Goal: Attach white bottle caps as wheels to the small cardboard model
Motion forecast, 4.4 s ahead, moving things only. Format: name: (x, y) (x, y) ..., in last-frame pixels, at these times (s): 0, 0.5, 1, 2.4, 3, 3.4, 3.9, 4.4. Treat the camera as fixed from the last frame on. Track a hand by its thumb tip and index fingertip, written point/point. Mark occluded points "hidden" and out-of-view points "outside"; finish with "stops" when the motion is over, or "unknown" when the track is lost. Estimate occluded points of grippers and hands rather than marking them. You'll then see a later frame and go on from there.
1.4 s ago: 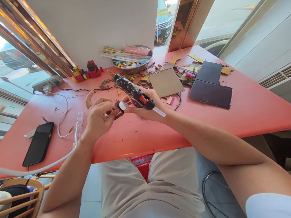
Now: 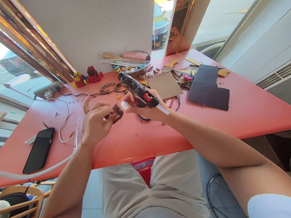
black hot glue gun: (138, 91) (144, 83) (139, 85) stops
small brown cardboard model: (117, 113) (107, 107) (105, 106) stops
white bottle cap: (126, 105) (115, 99) (112, 98) stops
left hand: (114, 112)/(113, 119) (104, 106)/(106, 114) (102, 104)/(103, 113) (101, 105)/(101, 114) stops
right hand: (120, 114)/(136, 102) (127, 92)/(139, 95) (127, 94)/(143, 103) (126, 95)/(142, 102) (127, 95)/(143, 104) (126, 95)/(143, 104) (127, 97)/(144, 104) (128, 95)/(143, 102)

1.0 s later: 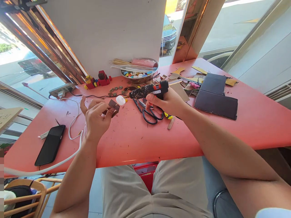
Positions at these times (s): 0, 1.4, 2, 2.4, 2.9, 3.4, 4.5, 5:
black hot glue gun: (151, 91) (150, 92) (150, 93) (150, 92) (150, 93) (151, 92) (188, 62) (209, 63)
small brown cardboard model: (114, 108) (113, 108) (113, 108) (114, 108) (113, 108) (113, 108) (106, 106) (112, 109)
white bottle cap: (121, 101) (120, 100) (120, 100) (120, 100) (120, 100) (120, 101) (112, 97) (120, 102)
left hand: (112, 106)/(111, 114) (110, 107)/(109, 115) (110, 107)/(110, 115) (111, 108)/(110, 115) (111, 108)/(109, 116) (110, 107)/(108, 115) (106, 104)/(105, 108) (111, 108)/(113, 112)
right hand: (137, 98)/(150, 107) (136, 99)/(149, 106) (137, 99)/(150, 108) (136, 99)/(151, 108) (137, 101)/(151, 109) (138, 99)/(150, 106) (191, 38)/(176, 82) (188, 74)/(195, 72)

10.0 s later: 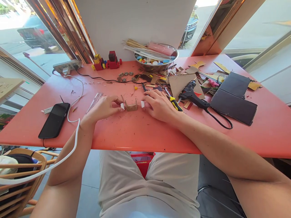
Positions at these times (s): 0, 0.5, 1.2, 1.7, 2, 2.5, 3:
left hand: (123, 108)/(123, 106) (122, 109)/(123, 106) (122, 108)/(123, 106) (122, 109)/(124, 106) (123, 110)/(124, 105) (122, 110)/(124, 101) (127, 109)/(129, 102)
right hand: (143, 106)/(138, 103) (144, 105)/(138, 103) (144, 104)/(137, 102) (143, 105)/(137, 103) (141, 106)/(137, 102) (141, 107)/(137, 101) (146, 98)/(146, 96)

